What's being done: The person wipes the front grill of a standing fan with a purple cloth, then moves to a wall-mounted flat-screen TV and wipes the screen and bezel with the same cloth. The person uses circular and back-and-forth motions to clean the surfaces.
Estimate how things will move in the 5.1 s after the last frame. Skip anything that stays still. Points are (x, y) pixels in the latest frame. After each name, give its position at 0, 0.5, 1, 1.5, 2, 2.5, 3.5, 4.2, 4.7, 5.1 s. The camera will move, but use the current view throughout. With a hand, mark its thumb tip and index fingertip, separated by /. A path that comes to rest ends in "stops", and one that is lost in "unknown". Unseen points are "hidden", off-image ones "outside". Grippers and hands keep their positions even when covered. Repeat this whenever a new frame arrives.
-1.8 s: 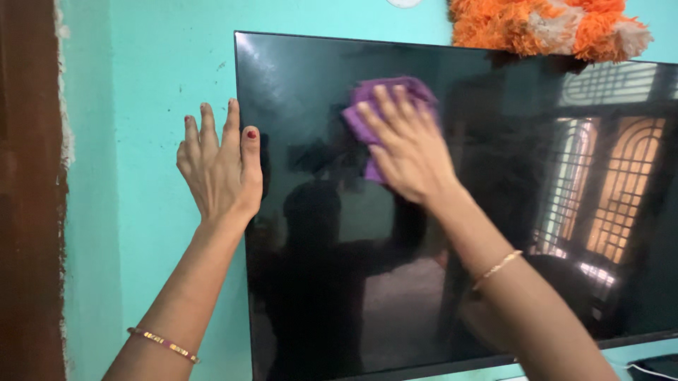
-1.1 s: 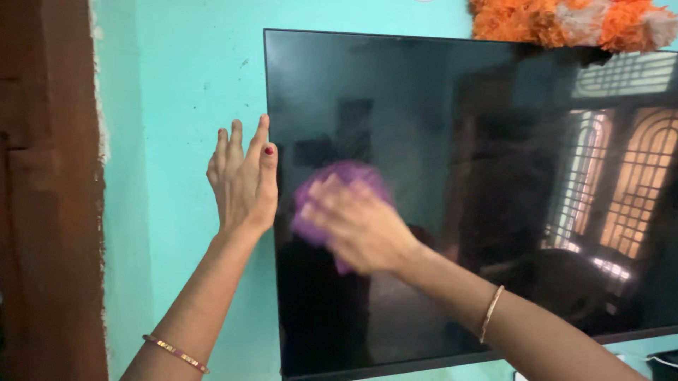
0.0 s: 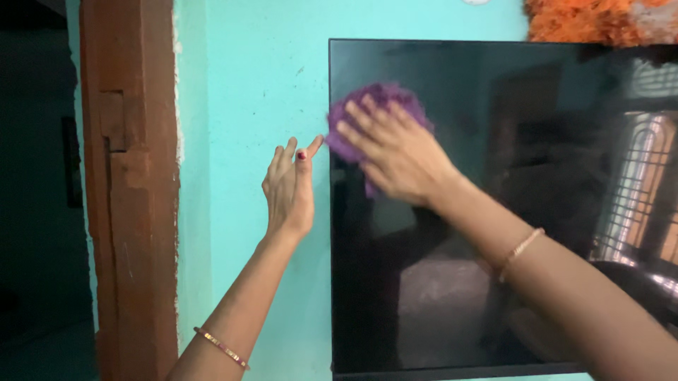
purple cloth: (376, 128) (373, 176) (365, 236) (371, 196) (403, 84) (535, 96) (397, 267) (386, 222) (373, 268) (372, 302)
left hand: (301, 154)/(320, 137) (304, 158)/(316, 135) (319, 164)/(319, 137) (320, 164)/(313, 135) (357, 198)/(336, 148) (354, 198)/(330, 156) (345, 205)/(334, 169) (345, 212)/(333, 171) (345, 254)/(331, 206) (348, 286)/(331, 238)
right hand: (363, 165)/(343, 121) (372, 205)/(340, 173) (373, 263)/(333, 249) (376, 230)/(334, 209) (382, 118)/(369, 67) (500, 122)/(502, 75) (413, 317)/(368, 282) (390, 256)/(354, 230) (382, 310)/(341, 282) (376, 349)/(334, 319)

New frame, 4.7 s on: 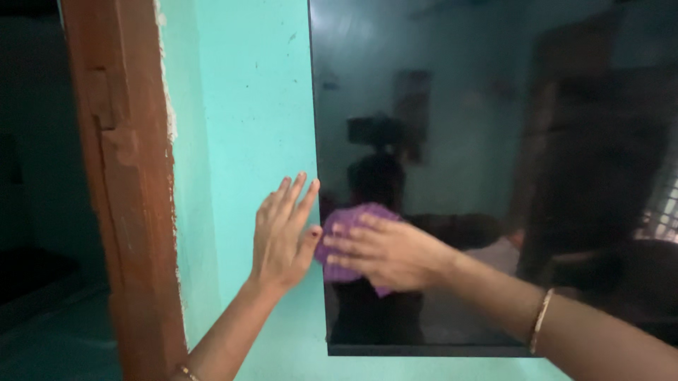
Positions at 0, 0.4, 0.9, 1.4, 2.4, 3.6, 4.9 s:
purple cloth: (359, 243) (360, 277) (362, 282) (358, 309) (417, 264) (499, 292) (563, 196)
left hand: (320, 230)/(312, 181) (325, 262)/(315, 213) (320, 281)/(314, 230) (312, 300)/(316, 253) (324, 318)/(315, 262) (324, 322)/(313, 264) (390, 231)/(362, 169)
right hand: (368, 285)/(325, 257) (364, 323)/(320, 293) (367, 325)/(324, 296) (360, 339)/(323, 321) (405, 297)/(390, 261) (473, 298)/(490, 271) (535, 210)/(556, 170)

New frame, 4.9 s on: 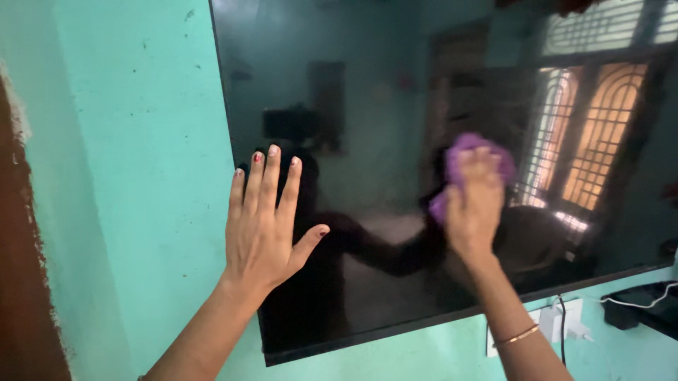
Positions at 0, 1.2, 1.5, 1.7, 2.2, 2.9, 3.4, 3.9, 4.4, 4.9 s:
purple cloth: (474, 175) (364, 140) (519, 80) (495, 75) (504, 23) (435, 13) (327, 172) (426, 125) (439, 149) (414, 170)
left hand: (328, 224)/(293, 160) (347, 168)/(305, 104) (336, 153)/(294, 89) (340, 146)/(298, 78) (341, 140)/(299, 67) (315, 133)/(268, 61) (291, 148)/(243, 83) (290, 170)/(248, 102) (322, 184)/(286, 112) (423, 158)/(392, 89)
right hand: (452, 189)/(468, 152) (358, 171)/(342, 127) (487, 93)/(509, 52) (461, 83)/(486, 47) (476, 26)/outside (410, 37)/outside (316, 206)/(293, 169) (398, 146)/(408, 100) (423, 173)/(417, 134) (407, 198)/(391, 166)

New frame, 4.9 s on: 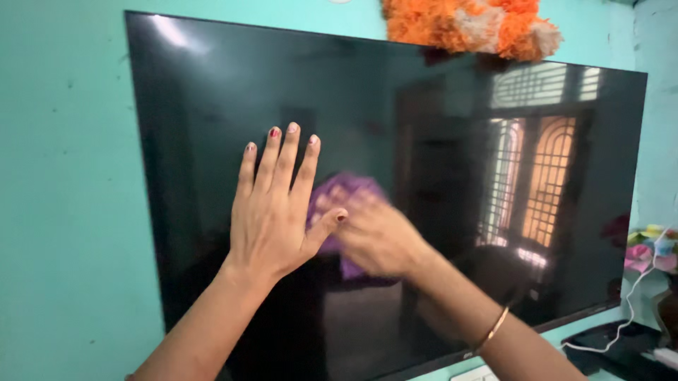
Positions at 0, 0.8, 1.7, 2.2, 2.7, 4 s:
purple cloth: (347, 217) (409, 106) (450, 68) (373, 81) (476, 89) (589, 86)
left hand: (344, 207)/(309, 137) (409, 185)/(377, 120) (354, 179)/(317, 112) (355, 177)/(320, 109) (384, 176)/(351, 111) (523, 162)/(504, 105)
right hand: (342, 247)/(324, 213) (394, 134)/(389, 93) (432, 70)/(438, 37) (358, 103)/(355, 61) (454, 92)/(475, 60) (578, 86)/(585, 61)

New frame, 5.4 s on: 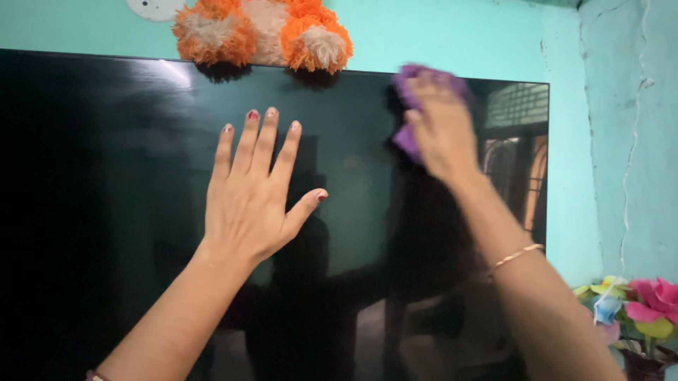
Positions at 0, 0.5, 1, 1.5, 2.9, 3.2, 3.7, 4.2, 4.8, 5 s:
purple cloth: (429, 104) (463, 109) (542, 116) (549, 114) (453, 117) (360, 149) (408, 122) (318, 140) (263, 166) (300, 108)
left hand: (322, 191)/(291, 124) (345, 186)/(321, 125) (336, 190)/(312, 134) (316, 191)/(290, 134) (240, 194)/(205, 131) (204, 199)/(169, 133) (164, 210)/(129, 143) (154, 214)/(119, 146) (129, 213)/(92, 143) (119, 216)/(80, 146)
right hand: (412, 115)/(412, 81) (449, 119)/(455, 87) (528, 109)/(546, 91) (530, 102)/(549, 84) (434, 120)/(446, 90) (339, 172)/(340, 144) (381, 122)/(398, 90) (312, 165)/(297, 129) (266, 193)/(240, 159) (280, 118)/(276, 74)

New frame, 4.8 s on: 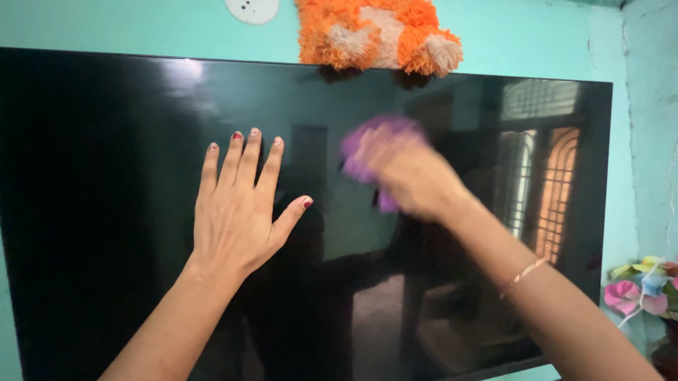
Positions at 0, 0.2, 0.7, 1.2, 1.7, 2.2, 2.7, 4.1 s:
purple cloth: (382, 157) (428, 105) (338, 167) (297, 226) (295, 152) (266, 125) (224, 260) (312, 303)
left hand: (306, 197)/(274, 137) (299, 199)/(265, 140) (278, 208)/(245, 147) (249, 217)/(215, 158) (208, 233)/(171, 172) (175, 238)/(135, 174) (182, 244)/(144, 180) (260, 258)/(230, 197)
right hand: (384, 180)/(362, 150) (405, 114)/(409, 76) (343, 193)/(311, 171) (293, 250)/(262, 216) (272, 186)/(258, 148) (244, 151)/(232, 108) (224, 302)/(183, 263) (332, 340)/(285, 314)

